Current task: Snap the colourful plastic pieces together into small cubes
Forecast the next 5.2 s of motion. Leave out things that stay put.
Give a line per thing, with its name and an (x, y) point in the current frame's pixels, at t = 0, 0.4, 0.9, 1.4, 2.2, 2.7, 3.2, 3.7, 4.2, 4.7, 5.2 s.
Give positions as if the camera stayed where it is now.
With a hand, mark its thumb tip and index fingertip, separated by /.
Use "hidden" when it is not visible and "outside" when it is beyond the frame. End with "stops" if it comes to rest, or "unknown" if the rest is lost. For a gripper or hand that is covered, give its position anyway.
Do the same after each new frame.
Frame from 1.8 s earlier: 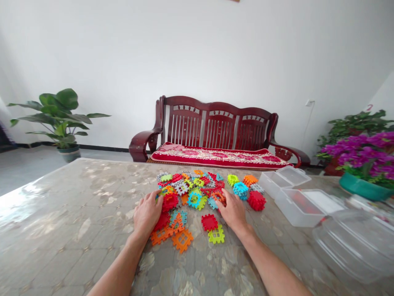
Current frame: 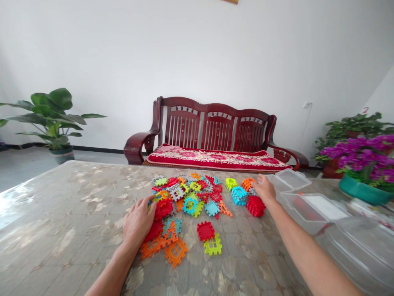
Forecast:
solid lime green square piece: hidden hidden hidden hidden (200, 214) (200, 214) (200, 214) (199, 210) (200, 202) (203, 199) (201, 204)
blue square frame piece: (190, 206) (190, 206) (190, 206) (189, 208) (215, 193) stops
right hand: (252, 182)/(257, 175) (227, 187)/(222, 181) (193, 209)/(194, 193) (188, 213)/(185, 197) (212, 194)/(214, 185) (199, 201)/(201, 189) (204, 197)/(207, 187) (193, 218)/(196, 208) (203, 200)/(200, 194) (204, 201)/(203, 188) (201, 212)/(196, 198)

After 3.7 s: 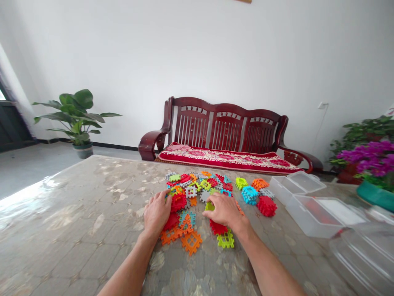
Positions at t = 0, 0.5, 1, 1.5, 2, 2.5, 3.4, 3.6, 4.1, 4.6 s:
solid lime green square piece: (211, 206) (212, 198) (214, 196) (213, 201) (212, 198) (214, 197) (240, 176) stops
right hand: (205, 213)/(208, 204) (214, 196)/(211, 191) (216, 197)/(215, 185) (213, 208)/(208, 195) (211, 207)/(209, 193) (214, 203)/(211, 190) (237, 179)/(244, 173) (237, 180)/(243, 175) (236, 179)/(240, 175) (237, 178)/(240, 177)

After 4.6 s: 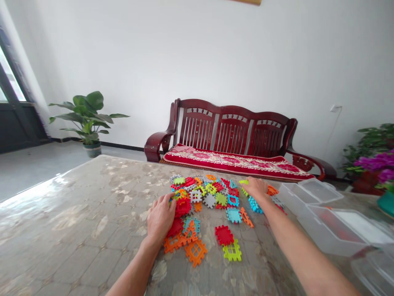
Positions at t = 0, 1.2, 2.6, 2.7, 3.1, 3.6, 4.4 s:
lime green window square piece: (232, 251) (232, 251) (226, 200) (226, 201) (226, 201) (251, 180) (248, 185)
solid red square piece: (224, 235) (224, 234) (220, 219) stops
right hand: (244, 183)/(247, 182) (232, 241)/(228, 224) (225, 204)/(228, 193) (224, 205)/(228, 192) (225, 205)/(227, 192) (247, 183)/(252, 175) (249, 183)/(250, 177)

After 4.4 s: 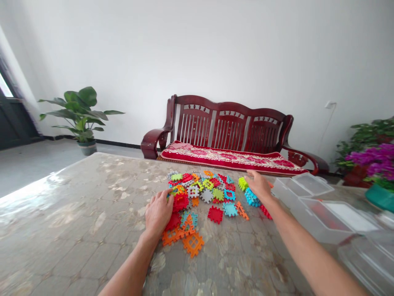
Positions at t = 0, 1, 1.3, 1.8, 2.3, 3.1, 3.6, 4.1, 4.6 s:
orange square frame piece: (193, 243) (193, 243) (193, 242) (211, 227) (216, 226) stops
orange triangle piece: (188, 224) (188, 224) (188, 223) (201, 214) (206, 210) stops
orange window square piece: (171, 237) (171, 237) (171, 239) (183, 233) (194, 228) stops
solid red square piece: (174, 221) (174, 221) (172, 221) (183, 217) (192, 214) stops
left hand: (171, 196)/(172, 191) (181, 200)/(178, 185) (174, 243)/(179, 195) (200, 222)/(187, 197) (185, 194)/(180, 185) (180, 200)/(179, 191) stops
right hand: (245, 178)/(246, 172) (224, 208)/(222, 200) (227, 205)/(224, 200) (229, 204)/(224, 199) (237, 203)/(230, 196) (237, 204)/(230, 196) (237, 201)/(230, 196) (233, 200)/(228, 195) (234, 200)/(231, 200)

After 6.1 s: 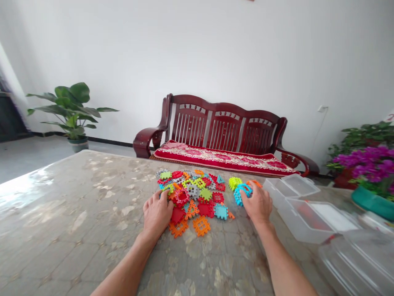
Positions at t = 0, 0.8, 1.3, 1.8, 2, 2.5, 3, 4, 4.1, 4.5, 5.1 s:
solid red square piece: (206, 210) (206, 210) (206, 210) (206, 210) (206, 210) (206, 210) (206, 210) (205, 206) (205, 205) (214, 200) (214, 211)
solid light blue square piece: (221, 211) (221, 211) (221, 211) (219, 206) (220, 206) (230, 190) (246, 190) stops
right hand: (243, 191)/(250, 183) (239, 192)/(246, 185) (224, 218)/(216, 204) (224, 204)/(221, 195) (221, 212)/(218, 197) (227, 196)/(230, 185) (244, 191)/(248, 184) (208, 213)/(207, 210) (209, 210)/(208, 210) (223, 196)/(218, 197) (212, 218)/(209, 203)

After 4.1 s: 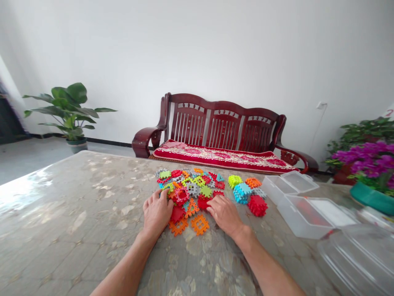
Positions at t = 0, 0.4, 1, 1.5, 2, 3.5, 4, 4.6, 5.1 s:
solid red square piece: (204, 203) (214, 198) (214, 208) (222, 194) (264, 195) (258, 202) (258, 202) (258, 202) hidden
red window square piece: (218, 194) (218, 194) (218, 194) (218, 194) (218, 194) (219, 195) (220, 200) (219, 200) (247, 184)
right hand: (208, 208)/(207, 208) (222, 193)/(218, 195) (212, 216)/(208, 201) (221, 198)/(223, 185) (261, 194)/(269, 186) (220, 198)/(218, 187) (221, 201)/(216, 199) (216, 202)/(214, 193) (243, 186)/(248, 175)

